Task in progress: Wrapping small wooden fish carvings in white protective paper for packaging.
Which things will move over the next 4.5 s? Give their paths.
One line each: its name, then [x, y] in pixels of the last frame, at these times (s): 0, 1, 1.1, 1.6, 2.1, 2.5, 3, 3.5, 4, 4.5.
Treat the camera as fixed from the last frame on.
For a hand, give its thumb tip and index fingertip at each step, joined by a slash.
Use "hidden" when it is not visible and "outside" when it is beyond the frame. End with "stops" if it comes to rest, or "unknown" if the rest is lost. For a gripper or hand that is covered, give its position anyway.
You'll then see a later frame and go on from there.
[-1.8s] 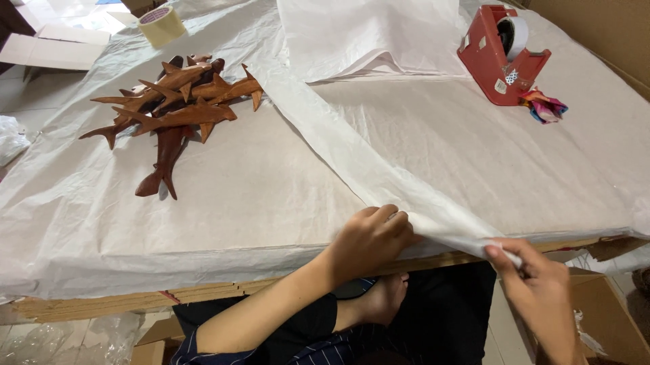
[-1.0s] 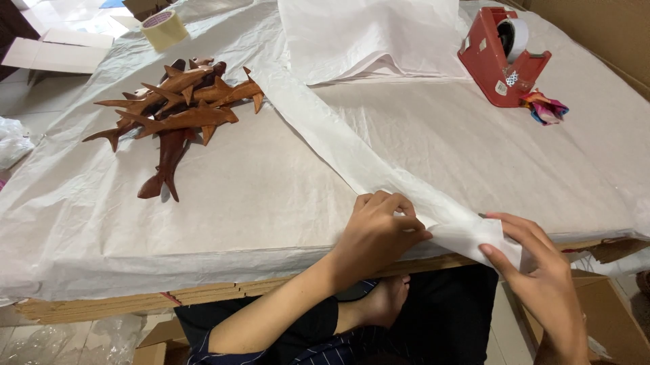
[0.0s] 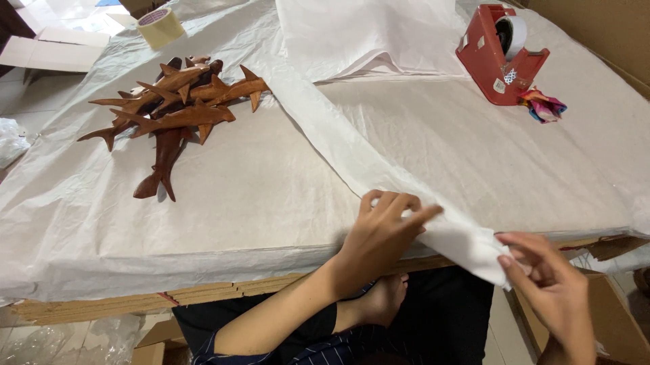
white paper-wrapped bundle: [376, 176] [369, 191] [369, 192] [363, 193] [364, 191] [363, 193] [364, 190] [369, 187] [375, 188] [378, 183]
left hand: [425, 233]/[434, 211] [380, 279]/[388, 271] [379, 279]/[389, 272] [371, 280]/[370, 270] [365, 264]/[371, 247] [367, 265]/[372, 256] [362, 267]/[376, 232] [360, 168]/[360, 128] [347, 152]/[358, 129] [393, 162]/[411, 129]
right hand: [503, 266]/[502, 238] [427, 277]/[422, 261] [416, 281]/[415, 249] [403, 267]/[375, 262] [402, 272]/[382, 264] [393, 275]/[368, 276] [393, 285]/[373, 282] [396, 279]/[374, 276] [403, 278]/[379, 274] [391, 259]/[373, 254]

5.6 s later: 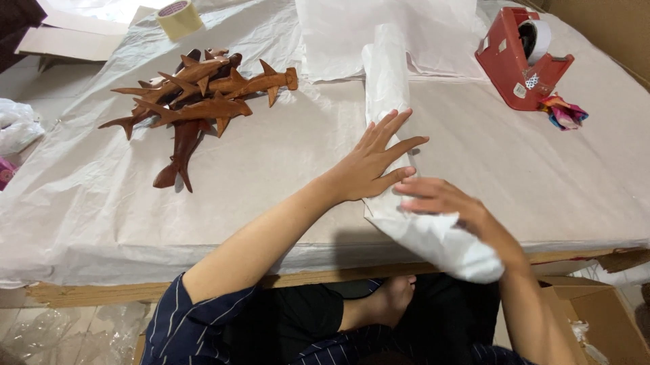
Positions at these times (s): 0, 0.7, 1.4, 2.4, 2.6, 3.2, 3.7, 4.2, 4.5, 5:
white paper-wrapped bundle: [392, 167] [401, 146] [396, 145] [394, 140] [392, 135] [387, 132] [386, 128] [390, 131] [397, 137] [402, 135]
left hand: [412, 168]/[426, 140] [403, 164]/[411, 123] [404, 151]/[406, 110] [387, 119]/[391, 104] [397, 128]/[394, 119] [374, 129]/[366, 119] [394, 141]/[394, 134] [390, 146]/[392, 127] [394, 151]/[397, 132] [394, 155]/[397, 136]
right hand: [416, 242]/[403, 209] [403, 172]/[414, 181] [390, 171]/[395, 142] [397, 140]/[419, 109] [404, 121]/[403, 121] [400, 127]/[387, 113] [394, 134]/[387, 123] [418, 66]/[401, 104] [428, 77]/[397, 94] [405, 109]/[404, 99]

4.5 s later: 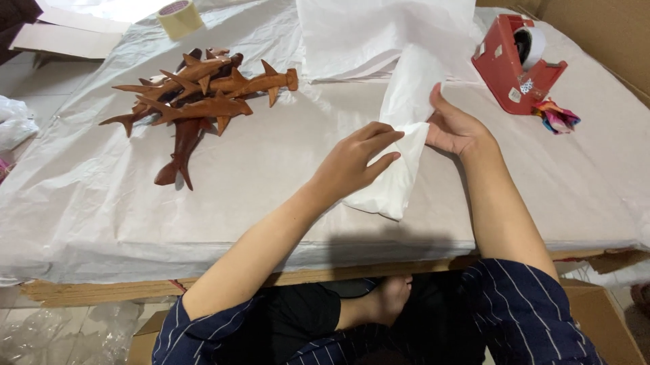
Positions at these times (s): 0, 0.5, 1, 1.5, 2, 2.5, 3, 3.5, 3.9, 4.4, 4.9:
white paper-wrapped bundle: [400, 140] [404, 138] [409, 142] [411, 144] [418, 149] [417, 157] [420, 159] [420, 162] [419, 161] [419, 163] [415, 164]
left hand: [398, 154]/[401, 135] [398, 157]/[400, 138] [401, 159]/[404, 140] [401, 160]/[408, 141] [404, 167]/[414, 150] [406, 175]/[415, 160] stops
right hand: [431, 80]/[399, 96] [407, 111]/[406, 101] [421, 98]/[424, 84] [468, 62]/[446, 70] [489, 68]/[465, 76] [477, 79]/[492, 108] [432, 74]/[455, 89] [424, 72]/[458, 74] [427, 70]/[461, 81] [429, 69]/[437, 83] [461, 52]/[474, 64]

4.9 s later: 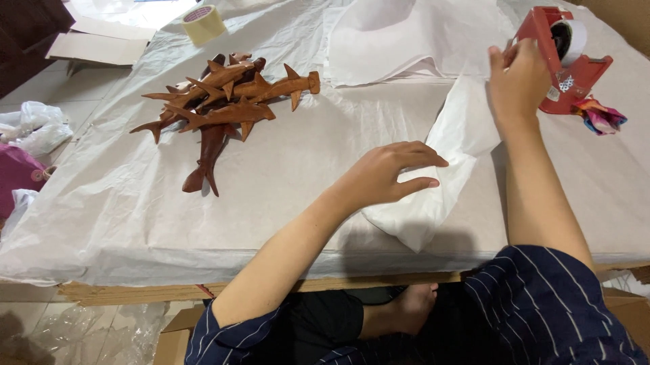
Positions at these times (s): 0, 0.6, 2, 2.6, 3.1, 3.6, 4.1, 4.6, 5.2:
white paper-wrapped bundle: [445, 167] [442, 159] [429, 153] [428, 167] [428, 165] [430, 165] [424, 172] [416, 175] [416, 175]
left hand: [437, 182]/[447, 167] [437, 177]/[444, 160] [435, 170]/[436, 153] [435, 172]/[434, 156] [434, 169]/[434, 153] [437, 167]/[434, 150] [438, 168]/[435, 153] [420, 152]/[405, 111] [413, 134]/[408, 132]
right hand: [492, 47]/[507, 60] [490, 75]/[465, 106] [432, 108]/[443, 90] [433, 122]/[436, 112] [440, 122]/[438, 115] [443, 129]/[466, 107] [447, 154]/[444, 145] [436, 167]/[431, 150] [443, 164]/[438, 150]

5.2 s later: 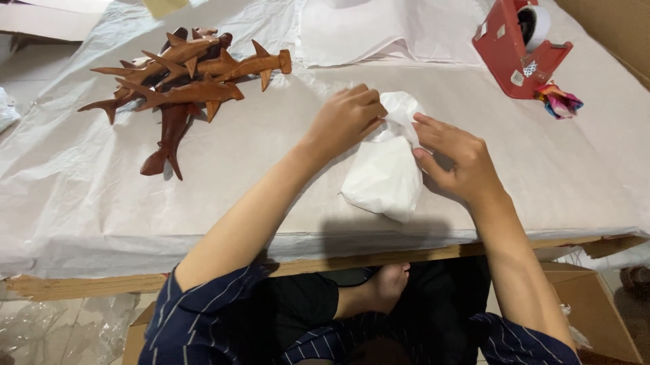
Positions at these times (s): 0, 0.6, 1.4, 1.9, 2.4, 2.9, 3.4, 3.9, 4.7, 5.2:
white paper-wrapped bundle: [388, 160] [391, 163] [395, 163] [402, 165] [398, 165] [398, 164] [396, 163] [407, 163] [399, 163] [405, 161]
left hand: [385, 120]/[381, 118] [382, 126]/[394, 121] [394, 143]/[389, 95] [402, 126]/[395, 92] [386, 103]/[398, 95] [382, 102]/[399, 95] [381, 111]/[398, 102] [390, 118]/[401, 98] [395, 129]/[401, 117] [395, 146]/[399, 130]
right hand: [413, 149]/[408, 135] [413, 151]/[395, 145] [427, 123]/[423, 107] [428, 103]/[433, 95] [422, 106]/[413, 111] [421, 107]/[421, 107] [410, 114]/[411, 108] [493, 141]/[452, 111] [407, 133]/[425, 120] [415, 123]/[434, 104]

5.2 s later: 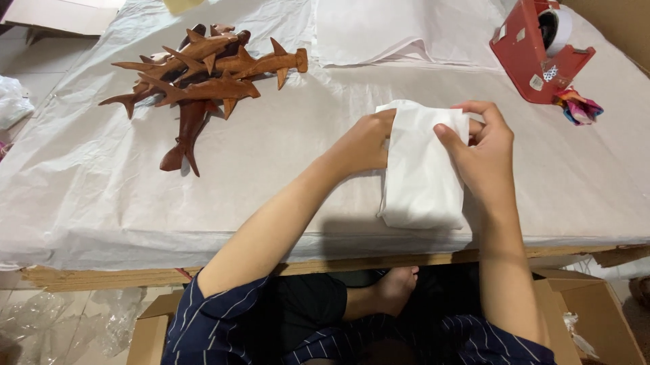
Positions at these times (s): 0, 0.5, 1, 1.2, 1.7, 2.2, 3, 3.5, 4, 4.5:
left hand: [415, 150]/[418, 135] [420, 125]/[418, 105] [407, 131]/[408, 117] [409, 138]/[405, 124] [386, 120]/[379, 108] [400, 143]/[388, 112] [396, 114]/[406, 111] [401, 109]/[409, 107] [394, 116]/[406, 111] [388, 117]/[408, 114]
right hand: [437, 128]/[457, 110] [433, 126]/[455, 113] [442, 122]/[449, 108] [437, 120]/[443, 119] [434, 122]/[437, 123] stops

